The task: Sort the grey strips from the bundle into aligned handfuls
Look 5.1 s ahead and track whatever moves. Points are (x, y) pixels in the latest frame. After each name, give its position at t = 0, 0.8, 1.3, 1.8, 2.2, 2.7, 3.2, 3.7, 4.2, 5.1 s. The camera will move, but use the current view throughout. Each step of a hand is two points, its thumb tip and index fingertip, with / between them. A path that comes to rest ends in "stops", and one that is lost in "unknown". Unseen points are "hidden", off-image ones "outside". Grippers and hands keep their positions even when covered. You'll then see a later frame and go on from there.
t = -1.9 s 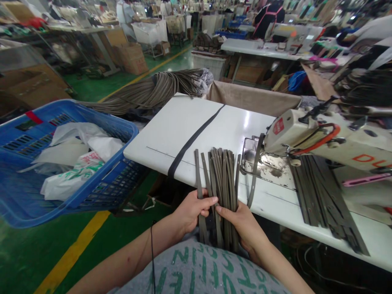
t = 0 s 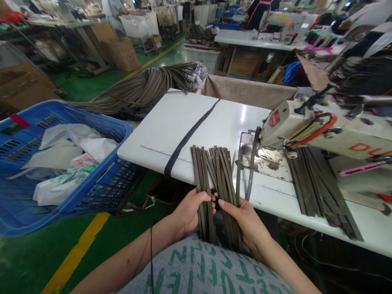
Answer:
left hand: (212, 198)/(214, 195) (218, 196)/(212, 196) (218, 197)/(214, 200) (220, 195)/(213, 199) (218, 195)/(216, 198) (219, 197)/(217, 195) (224, 198)/(219, 198) (217, 198)/(214, 198) (221, 198)/(218, 198) (215, 199)/(217, 197)
right hand: (219, 200)/(217, 195) (219, 200)/(217, 196) (219, 199)/(219, 198) (221, 198)/(220, 200) (221, 198)/(219, 199) (222, 203)/(222, 195) (222, 203)/(221, 196) (225, 200)/(224, 195) (223, 202)/(221, 193) (224, 200)/(225, 201)

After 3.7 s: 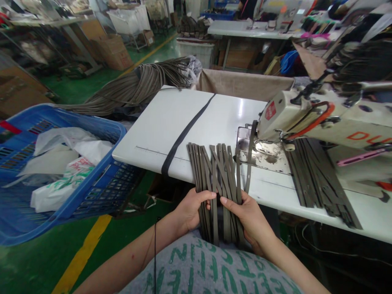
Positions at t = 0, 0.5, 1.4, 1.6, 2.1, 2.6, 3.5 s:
left hand: (215, 195)/(213, 195) (219, 195)/(216, 195) (213, 196)/(216, 193) (216, 193)/(218, 193) (221, 192)/(213, 199) (216, 194)/(215, 191) (221, 195)/(222, 196)
right hand: (223, 197)/(222, 191) (220, 198)/(219, 189) (221, 197)/(223, 197) (225, 192)/(223, 197) (219, 200)/(217, 200) (225, 193)/(218, 191) (228, 193)/(217, 192)

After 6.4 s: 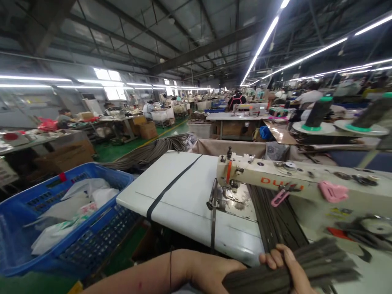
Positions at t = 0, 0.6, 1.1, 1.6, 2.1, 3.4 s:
bundle of grey fabric strips: hidden (243, 226) (266, 218) (276, 225) (260, 227) (287, 289)

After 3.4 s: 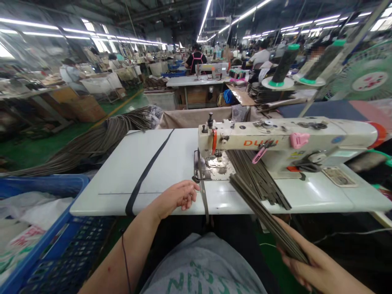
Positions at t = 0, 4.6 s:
bundle of grey fabric strips: (271, 222) (230, 227)
right hand: (285, 256)/(273, 217) (226, 225)/(223, 221)

